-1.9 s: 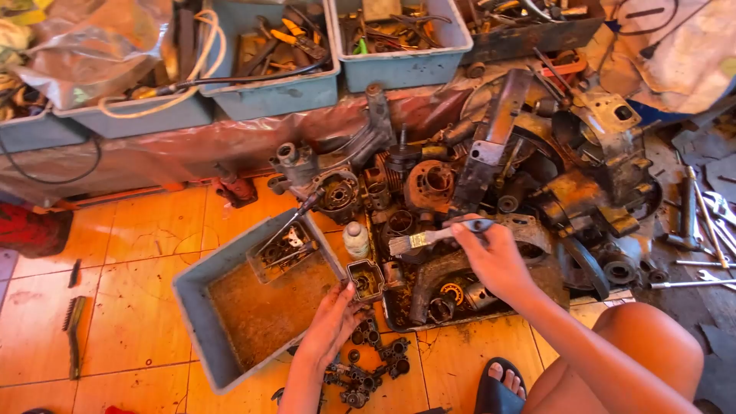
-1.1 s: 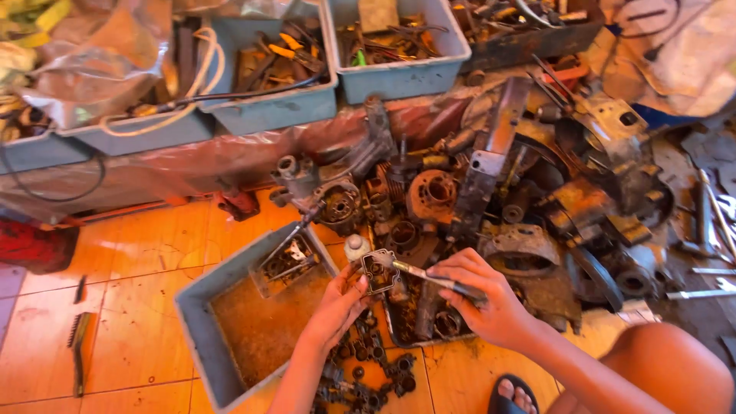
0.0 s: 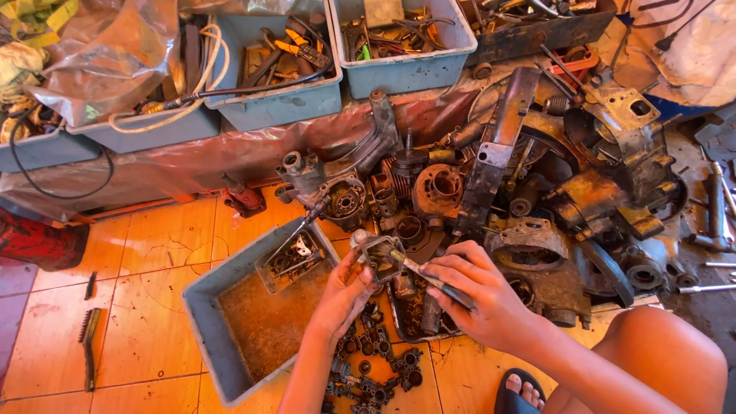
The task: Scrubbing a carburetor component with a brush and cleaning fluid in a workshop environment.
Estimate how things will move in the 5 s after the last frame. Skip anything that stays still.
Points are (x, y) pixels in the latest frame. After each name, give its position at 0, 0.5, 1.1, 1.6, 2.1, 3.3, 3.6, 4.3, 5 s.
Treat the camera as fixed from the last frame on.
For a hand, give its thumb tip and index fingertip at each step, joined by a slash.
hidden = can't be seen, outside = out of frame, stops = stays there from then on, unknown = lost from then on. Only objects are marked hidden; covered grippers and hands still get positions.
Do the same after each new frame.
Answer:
metal carburetor float bowl: (384, 259) (382, 258) (384, 262) (390, 267) (387, 270) (388, 263) (382, 257) (378, 252) (399, 251)
black-handled paintbrush: (427, 277) (433, 275) (421, 298) (426, 305) (426, 301) (429, 288) (432, 286) (432, 273) (449, 275)
left hand: (372, 272)/(365, 243) (369, 274)/(362, 241) (370, 276)/(365, 244) (377, 283)/(375, 250) (374, 284)/(374, 258) (376, 279)/(369, 252) (380, 272)/(369, 239) (377, 270)/(358, 240) (396, 270)/(377, 237)
right hand: (429, 292)/(420, 273) (438, 291)/(436, 270) (435, 312)/(417, 294) (458, 315)/(413, 300) (435, 318)/(417, 298) (432, 302)/(429, 290) (433, 295)/(428, 280) (438, 284)/(431, 270) (452, 280)/(447, 273)

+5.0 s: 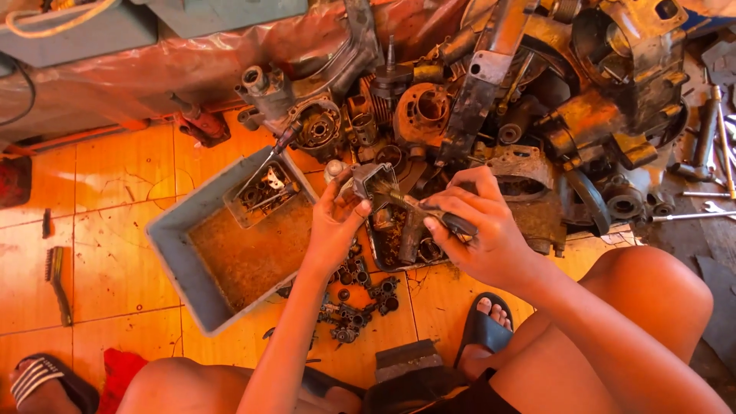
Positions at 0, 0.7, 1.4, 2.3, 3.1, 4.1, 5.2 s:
metal carburetor float bowl: (374, 184) (384, 179) (384, 185) (378, 193) (379, 187) (389, 208) (391, 203)
black-handled paintbrush: (425, 210) (448, 204) (442, 218) (432, 218) (433, 221) (431, 240) (434, 217)
left hand: (370, 205)/(350, 168) (375, 204)/(354, 164) (375, 206)/(361, 171) (365, 205)/(362, 175) (367, 197)/(360, 173) (367, 209)/(374, 197) (369, 206)/(374, 209)
right hand: (428, 216)/(424, 208) (453, 211)/(447, 204) (444, 233)/(439, 221) (437, 234)/(430, 224) (434, 226)/(431, 217) (428, 256)/(425, 241) (433, 230)/(431, 217)

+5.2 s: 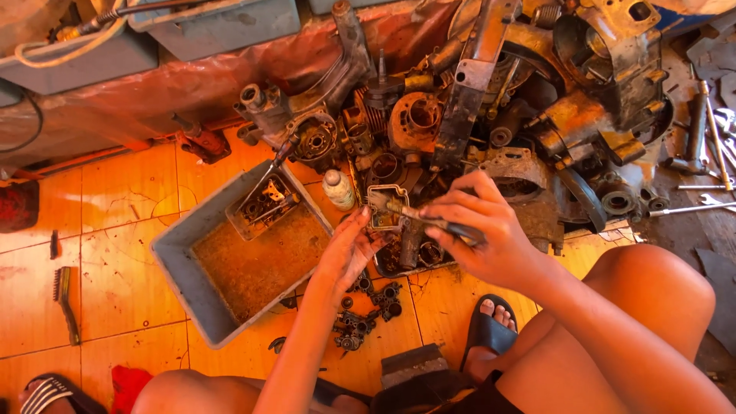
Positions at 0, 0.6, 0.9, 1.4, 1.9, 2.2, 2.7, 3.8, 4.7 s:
metal carburetor float bowl: (388, 208) (395, 211) (403, 219) (410, 209) (415, 207) (405, 227) (398, 245) (387, 260) (384, 255)
black-handled paintbrush: (425, 219) (437, 241) (443, 249) (450, 241) (456, 241) (450, 256) (445, 269) (426, 287) (436, 292)
left hand: (366, 212)/(371, 215) (383, 206)/(389, 212) (388, 214)/(390, 220) (320, 213)/(331, 214) (243, 227)/(254, 234) (355, 223)/(384, 219) (383, 253)/(384, 235) (375, 268)/(372, 236) (381, 265)/(369, 235)
right hand: (425, 230)/(423, 219) (400, 240)/(402, 194) (409, 240)/(408, 193) (411, 231)/(410, 186) (416, 230)/(420, 188) (411, 255)/(406, 208) (420, 282)/(417, 223) (417, 295)/(412, 281) (427, 301)/(423, 291)

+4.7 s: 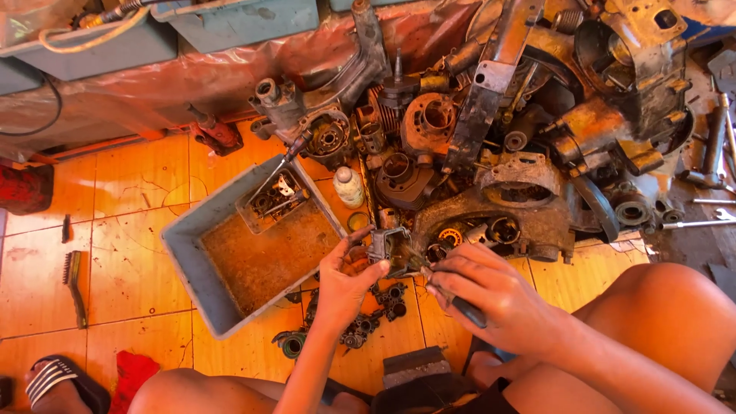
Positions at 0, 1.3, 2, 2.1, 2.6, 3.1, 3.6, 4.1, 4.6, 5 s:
metal carburetor float bowl: (390, 250) (380, 234) (383, 229) (388, 230) (383, 234) (378, 235) (369, 232) (368, 230) (371, 232) (366, 228)
black-handled paintbrush: (442, 287) (449, 261) (447, 247) (447, 244) (439, 261) (433, 265) (418, 264) (421, 259) (419, 268) (408, 274)
left hand: (386, 259)/(376, 229) (378, 255)/(355, 218) (382, 242)/(366, 199) (382, 241)/(370, 199) (376, 249)/(359, 205) (377, 256)/(357, 219) (366, 248)/(349, 217) (363, 251)/(345, 220) (365, 254)/(345, 221) (361, 246)/(344, 220)
right hand: (432, 297)/(428, 286) (427, 265)/(429, 266) (430, 252)/(431, 245) (431, 253)/(430, 244) (429, 267)/(425, 262) (421, 273)/(416, 264) (403, 268)/(402, 263) (412, 263)/(414, 264) (402, 269)/(405, 274) (400, 279)/(397, 276)

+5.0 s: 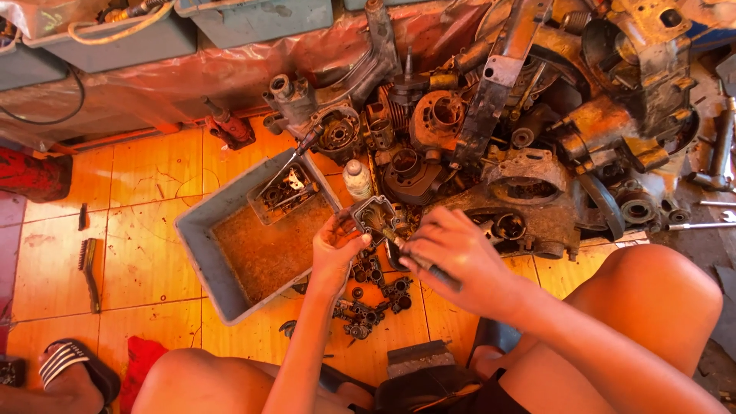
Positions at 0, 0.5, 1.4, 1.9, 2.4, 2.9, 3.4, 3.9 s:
metal carburetor float bowl: (376, 219) (382, 225) (396, 233) (392, 233) (389, 231) (391, 233) (387, 234) (379, 229)
black-handled paintbrush: (416, 258) (422, 253) (425, 251) (431, 245) (430, 243) (434, 241) (427, 252) (421, 250)
left hand: (370, 236)/(355, 211) (376, 241)/(363, 213) (390, 247)/(379, 223) (384, 250)/(375, 224) (381, 246)/(373, 222) (383, 246)/(373, 220) (380, 248)/(370, 223) (373, 243)/(361, 217)
right hand: (409, 262)/(406, 259) (411, 258)/(410, 254) (414, 252)/(416, 253) (420, 248)/(425, 250) (426, 250)/(432, 255) (425, 244)/(430, 248) (420, 259)/(424, 258) (418, 257)/(418, 259)

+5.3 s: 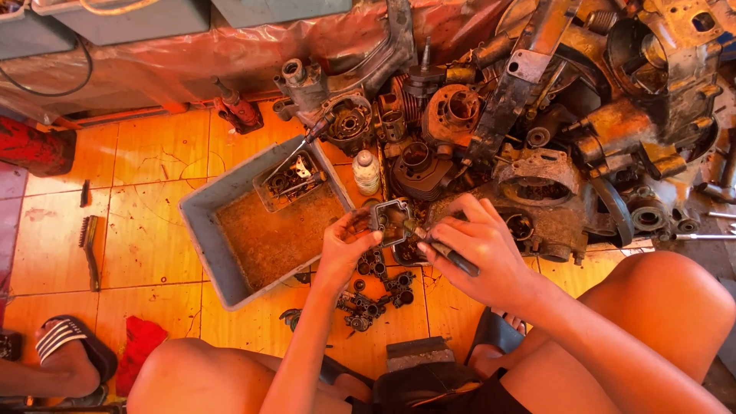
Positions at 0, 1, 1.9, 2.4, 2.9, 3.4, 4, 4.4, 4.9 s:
metal carburetor float bowl: (392, 221) (394, 229) (405, 238) (408, 241) (404, 237) (399, 241) (408, 261) stops
black-handled paintbrush: (435, 243) (440, 244) (451, 247) (451, 244) (441, 259) (448, 259) (440, 283) (452, 249) (460, 258)
left hand: (385, 237)/(373, 210) (387, 237)/(383, 217) (396, 243)/(394, 220) (399, 246)/(397, 223) (398, 243)/(392, 219) (384, 239)/(386, 229) (395, 249)/(401, 257) (384, 254)/(386, 263) (386, 252)/(387, 264)
right hand: (426, 247)/(433, 249) (431, 249)/(435, 250) (437, 247)/(443, 248) (439, 242)/(445, 245) (435, 263)/(439, 266) (442, 263)/(445, 268) (444, 284)/(438, 287) (441, 251)/(448, 254) (447, 263)/(452, 265)

